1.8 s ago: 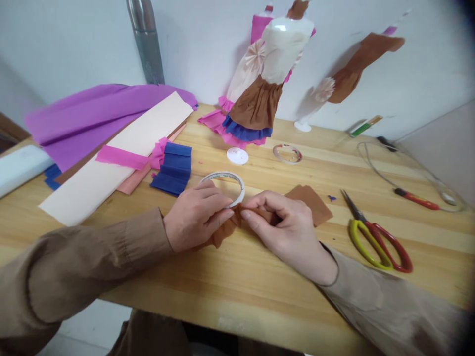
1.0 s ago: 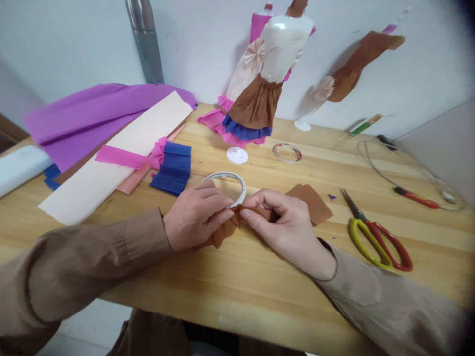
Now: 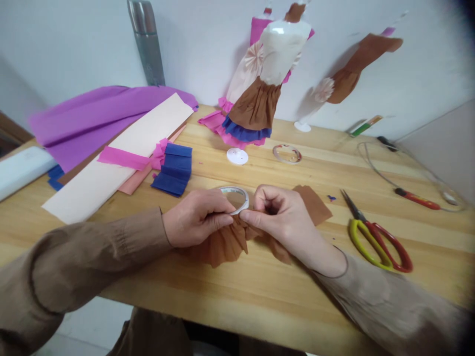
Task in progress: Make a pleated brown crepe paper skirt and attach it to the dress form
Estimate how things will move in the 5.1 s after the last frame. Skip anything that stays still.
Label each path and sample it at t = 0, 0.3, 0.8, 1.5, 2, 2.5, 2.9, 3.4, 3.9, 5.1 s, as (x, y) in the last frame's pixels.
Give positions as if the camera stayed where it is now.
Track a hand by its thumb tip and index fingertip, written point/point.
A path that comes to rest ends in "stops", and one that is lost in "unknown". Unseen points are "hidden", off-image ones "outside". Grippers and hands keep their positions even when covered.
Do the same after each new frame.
brown crepe paper strip: (235, 237) (237, 230) (237, 228) (236, 232) (235, 235) (246, 208) (242, 196) (241, 197) (240, 196) (246, 226)
white tape roll: (230, 201) (234, 199) (230, 198) (232, 200) (231, 201) (245, 180) (249, 173) (250, 175) (249, 175) (242, 191)
left hand: (236, 217)/(231, 226) (230, 210)/(230, 215) (230, 212)/(230, 217) (232, 216)/(232, 222) (233, 221)/(233, 225) (184, 157)/(200, 162) (248, 211)/(250, 204) (247, 217)/(235, 213) (244, 212)/(231, 207) (251, 82)/(247, 152)
right hand: (238, 210)/(266, 216) (254, 202)/(269, 217) (250, 215)/(256, 219) (245, 212)/(250, 218) (245, 215)/(239, 216) (254, 194)/(257, 202) (256, 189)/(254, 193) (254, 187)/(253, 192) (253, 188)/(252, 194) (265, 204)/(262, 206)

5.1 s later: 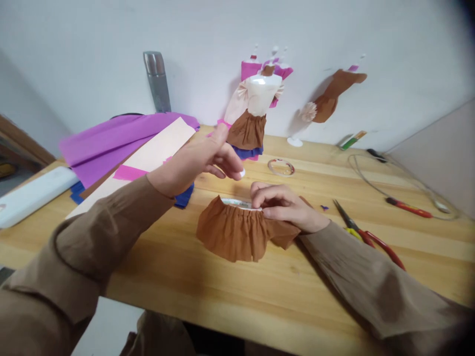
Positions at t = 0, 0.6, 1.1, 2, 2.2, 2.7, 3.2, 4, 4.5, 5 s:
brown crepe paper strip: (243, 233) (248, 229) (245, 221) (246, 214) (247, 215) (247, 215) (245, 216) (246, 215) (246, 217) (252, 209)
white tape roll: (239, 203) (245, 200) (250, 198) (246, 192) (247, 193) (247, 190) (244, 191) (247, 189) (247, 192) (250, 186)
left hand: (239, 124)/(240, 171) (257, 201)/(234, 210) (248, 200)/(233, 202) (243, 199)/(229, 198) (243, 200)/(230, 201) (242, 198)/(230, 199) (242, 198)/(230, 199) (243, 196)/(230, 199) (244, 202)/(230, 206) unknown
right hand: (258, 213)/(257, 216) (255, 209)/(256, 214) (254, 200)/(248, 199) (254, 196)/(260, 202) (254, 200)/(257, 203) (256, 199)/(256, 204) (254, 200)/(254, 208) (256, 198)/(256, 203) (253, 203)/(258, 195) (257, 195)/(261, 200)

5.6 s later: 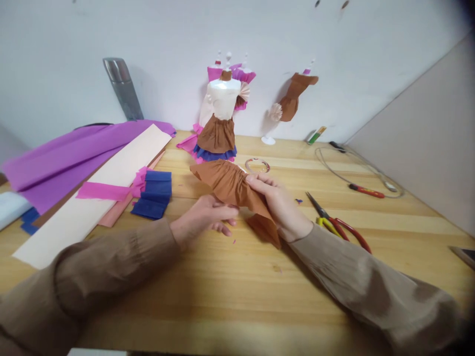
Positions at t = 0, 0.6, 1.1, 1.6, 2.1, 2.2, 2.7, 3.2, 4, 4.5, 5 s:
brown crepe paper strip: (235, 188) (233, 192) (225, 231) (225, 229) (233, 223) (234, 221) (235, 222) (236, 223) (238, 226) (233, 214) (233, 218)
white tape roll: (242, 169) (238, 174) (229, 203) (227, 201) (218, 190) (219, 188) (222, 187) (225, 186) (226, 188) (222, 182) (223, 185)
left hand: (239, 213)/(236, 210) (253, 283)/(230, 285) (227, 202)/(204, 207) (223, 205)/(206, 214) (224, 200)/(219, 207) (225, 200)/(218, 207) (227, 198)/(214, 210) (231, 198)/(216, 210) (235, 206)/(221, 216) (226, 193)/(214, 203) (228, 197)/(215, 207)
right hand: (244, 179)/(250, 187) (240, 182)/(245, 187) (223, 210)/(228, 211) (226, 211)/(221, 202) (231, 200)/(235, 189) (231, 198)/(239, 197) (231, 203)/(234, 206) (234, 203)/(235, 205) (235, 203)/(248, 209) (235, 199)/(242, 203) (236, 202)/(233, 202)

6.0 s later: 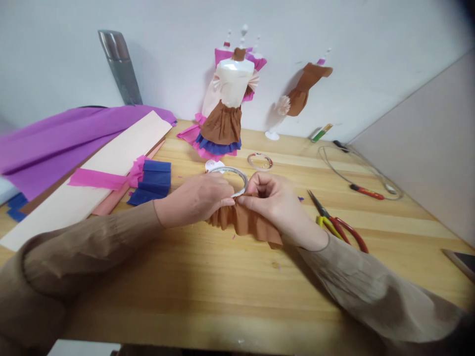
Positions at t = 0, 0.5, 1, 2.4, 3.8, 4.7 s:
brown crepe paper strip: (239, 220) (239, 209) (238, 212) (237, 217) (237, 214) (238, 223)
white tape roll: (229, 182) (227, 178) (228, 179) (231, 186) (231, 184) (236, 192)
left hand: (235, 197)/(220, 207) (232, 190)/(220, 203) (233, 191)/(220, 205) (234, 195)/(219, 205) (232, 195)/(218, 205) (231, 205)/(234, 199)
right hand: (235, 197)/(252, 198) (243, 193)/(249, 198) (242, 195)/(245, 198) (237, 192)/(256, 199) (240, 197)/(250, 200) (242, 206)/(243, 208)

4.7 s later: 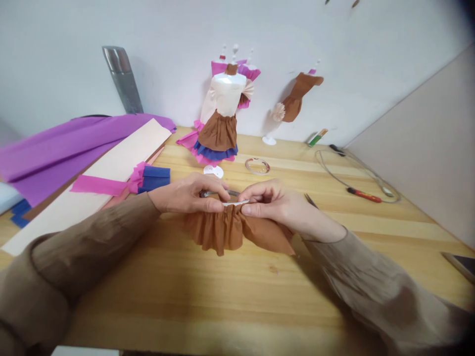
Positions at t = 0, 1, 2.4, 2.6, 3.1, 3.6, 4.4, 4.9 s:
brown crepe paper strip: (235, 227) (231, 222) (244, 210) (245, 211) (237, 206) (240, 211) (237, 209) (235, 213)
white tape roll: (232, 197) (231, 195) (226, 183) (225, 184) (221, 181) (223, 182) (220, 181) (220, 181)
right hand: (237, 210)/(239, 212) (233, 207)/(237, 213) (244, 192)/(253, 196) (243, 194)/(244, 193) (242, 195)/(243, 200) (242, 196)/(239, 196) (240, 195)/(231, 194) (237, 200)/(228, 197)

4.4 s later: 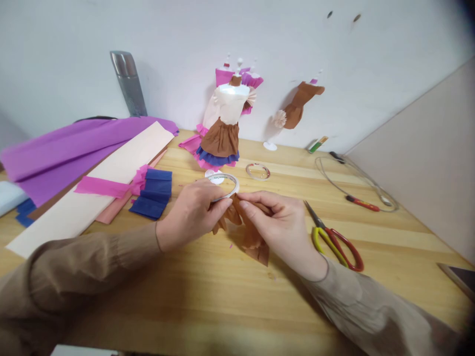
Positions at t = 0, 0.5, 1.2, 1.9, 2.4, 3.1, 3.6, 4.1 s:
brown crepe paper strip: (237, 216) (236, 220) (234, 213) (237, 217) (240, 218) (242, 222) (227, 233) (224, 243)
white tape roll: (222, 187) (221, 188) (222, 186) (223, 186) (226, 187) (231, 189) (230, 203) (227, 212)
left hand: (230, 198)/(227, 215) (229, 199)/(225, 215) (229, 196)/(226, 213) (230, 198)/(228, 213) (233, 200)/(229, 216) (234, 200)/(223, 215) (229, 211)/(220, 219) (223, 216)/(214, 228)
right hand: (241, 202)/(232, 200) (238, 206)/(229, 203) (241, 206)/(233, 203) (241, 204)/(235, 205) (238, 199)/(243, 204) (237, 198)/(242, 208) (236, 206)/(236, 205) (232, 218)/(238, 223)

